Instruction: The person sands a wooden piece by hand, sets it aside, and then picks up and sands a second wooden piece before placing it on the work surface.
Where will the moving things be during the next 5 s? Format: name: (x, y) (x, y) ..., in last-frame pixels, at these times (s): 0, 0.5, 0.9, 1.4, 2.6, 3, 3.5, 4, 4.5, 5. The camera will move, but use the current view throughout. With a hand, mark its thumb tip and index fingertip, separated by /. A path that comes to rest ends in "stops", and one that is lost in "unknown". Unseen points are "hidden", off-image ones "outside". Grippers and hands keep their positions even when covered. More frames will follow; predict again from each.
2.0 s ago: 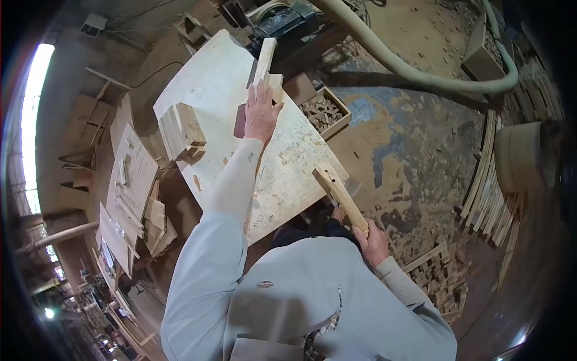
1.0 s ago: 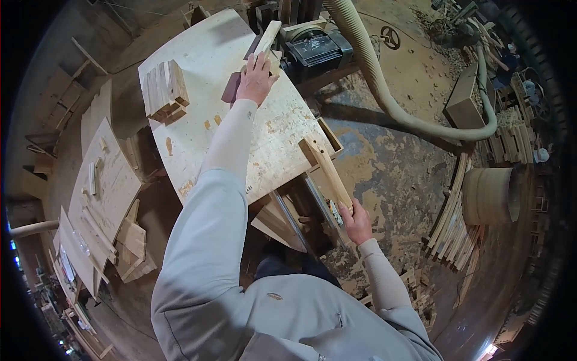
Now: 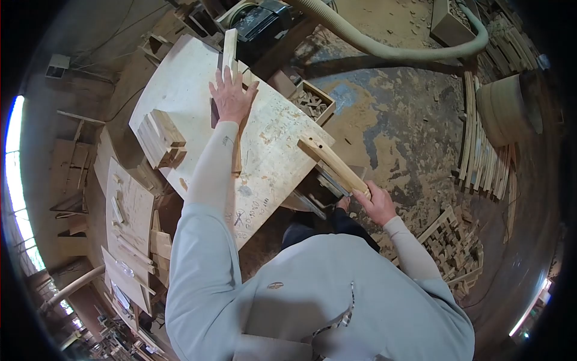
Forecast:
sliding plywood saw table with wooden fence and handle: (230, 140) (222, 134) (222, 138) (220, 139) (225, 136) (226, 127) (225, 130) (222, 133) stops
flat wooden piece: hidden hidden (165, 124) (175, 111) (222, 71) (222, 67) (219, 66) (217, 67) (217, 66) (210, 66)
left hand: (256, 83)/(240, 71) (241, 80)/(224, 67) (178, 133)/(162, 129) (176, 120)/(173, 112) (221, 83)/(219, 76) (222, 80)/(221, 74) (220, 81)/(220, 72) (220, 80)/(218, 69) (221, 82)/(217, 72) (210, 76)/(205, 69)
right hand: (356, 193)/(362, 188) (357, 192)/(361, 187) (358, 192)/(364, 191) (357, 192)/(364, 190) (358, 193)/(364, 187) (354, 192)/(360, 176) (350, 192)/(356, 178) (349, 189)/(356, 176) (349, 190)/(356, 180) (351, 193)/(359, 184)

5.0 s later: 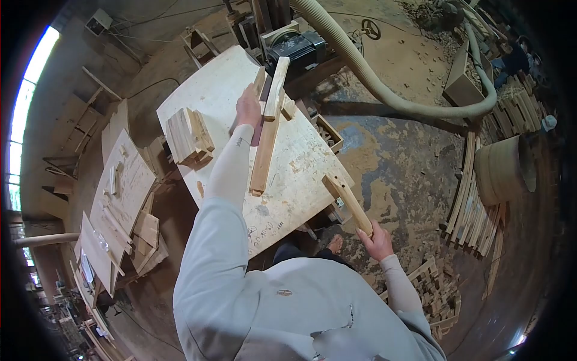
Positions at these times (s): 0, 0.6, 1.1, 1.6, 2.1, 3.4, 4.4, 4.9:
flat wooden piece: (258, 84) (267, 87) (268, 83) (266, 82) (266, 83) (268, 85) (268, 82) (269, 77)
left hand: (256, 94)/(252, 84) (266, 94)/(262, 95) (268, 88)/(262, 90) (267, 86)/(262, 87) (266, 85)/(262, 87) (263, 92)/(257, 93) (268, 85)/(264, 86) (268, 81)/(265, 83)
right hand: (359, 231)/(366, 224) (361, 231)/(368, 225) (358, 231)/(365, 223) (354, 229)/(360, 223) (355, 227)/(361, 220) (337, 196)/(349, 197) stops

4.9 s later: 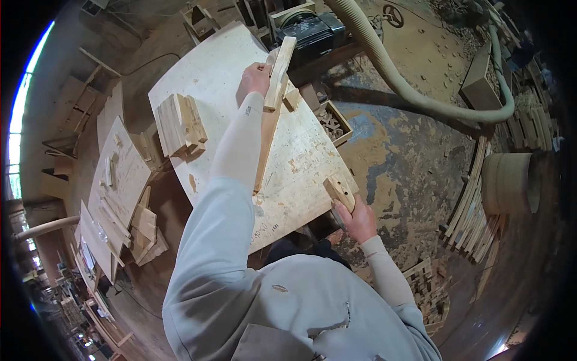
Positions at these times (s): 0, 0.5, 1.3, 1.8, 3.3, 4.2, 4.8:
flat wooden piece: (270, 61) (268, 63) (268, 66) (267, 79) (300, 81) (294, 79) (294, 80)
left hand: (270, 65)/(266, 68) (270, 65)/(266, 67) (268, 71)/(264, 64) (258, 78)/(264, 76) (276, 123)/(270, 108) (300, 108)/(288, 86) (299, 107)/(286, 85)
right hand: (337, 203)/(350, 204) (336, 202)/(347, 198) (338, 203)/(349, 203) (349, 196)/(364, 185) (297, 79)/(302, 77) (364, 189)/(374, 170) (363, 235)/(370, 232)

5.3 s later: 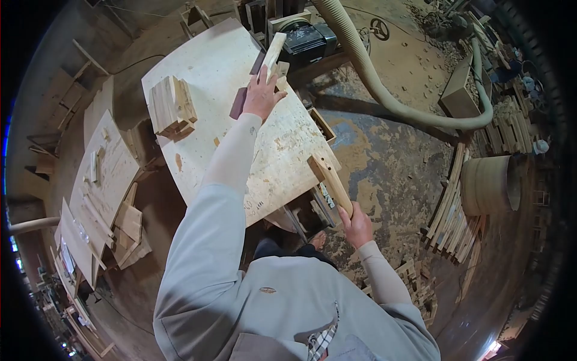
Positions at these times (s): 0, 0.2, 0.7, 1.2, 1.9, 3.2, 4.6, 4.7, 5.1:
flat wooden piece: hidden hidden hidden hidden hidden (194, 88) (259, 64) stops

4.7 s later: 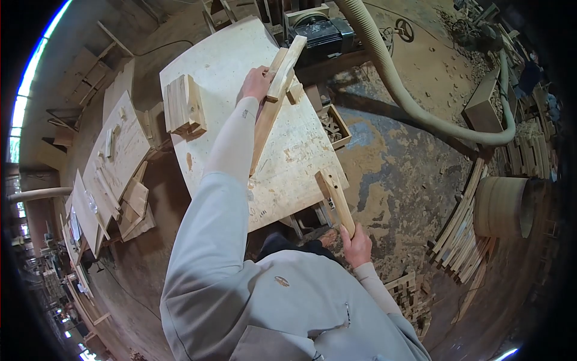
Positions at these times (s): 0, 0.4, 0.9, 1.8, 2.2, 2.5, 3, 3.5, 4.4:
left hand: (272, 72)/(268, 70) (274, 70)/(269, 67) (274, 72)/(269, 67) (262, 79)/(256, 79) (273, 72)/(269, 74) (275, 69)/(270, 70) (276, 66)/(271, 67) (275, 65)/(271, 65) (267, 78)/(264, 79)

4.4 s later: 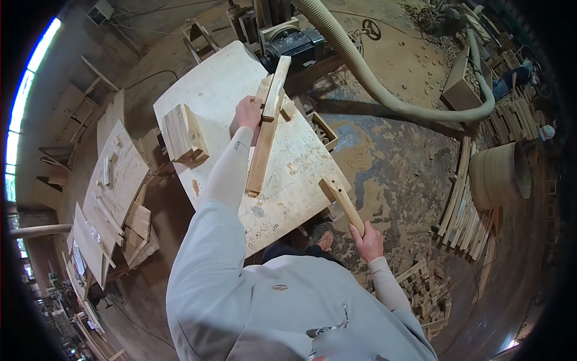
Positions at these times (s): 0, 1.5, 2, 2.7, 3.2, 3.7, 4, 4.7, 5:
sliding plywood saw table with wooden fence and handle: (250, 149) (250, 137) (250, 142) (249, 150) stops
flat wooden piece: (263, 91) (266, 79) (267, 81) (264, 86) (297, 138) (299, 87) (293, 93) stops
left hand: (259, 99)/(256, 99) (266, 80)/(262, 83) (267, 85)/(263, 84) (257, 84)/(256, 82) (292, 130)/(295, 131) (266, 140)/(262, 132) (264, 152)/(261, 143) (291, 120)/(286, 98) (295, 120)/(286, 100)
right hand: (352, 226)/(362, 230) (345, 223)/(354, 225) (347, 225)/(354, 226) (350, 229)/(360, 226) (304, 145)/(304, 126) (296, 86)/(304, 79) (291, 93)/(298, 86) (290, 100)/(299, 91) (323, 137)/(329, 127)

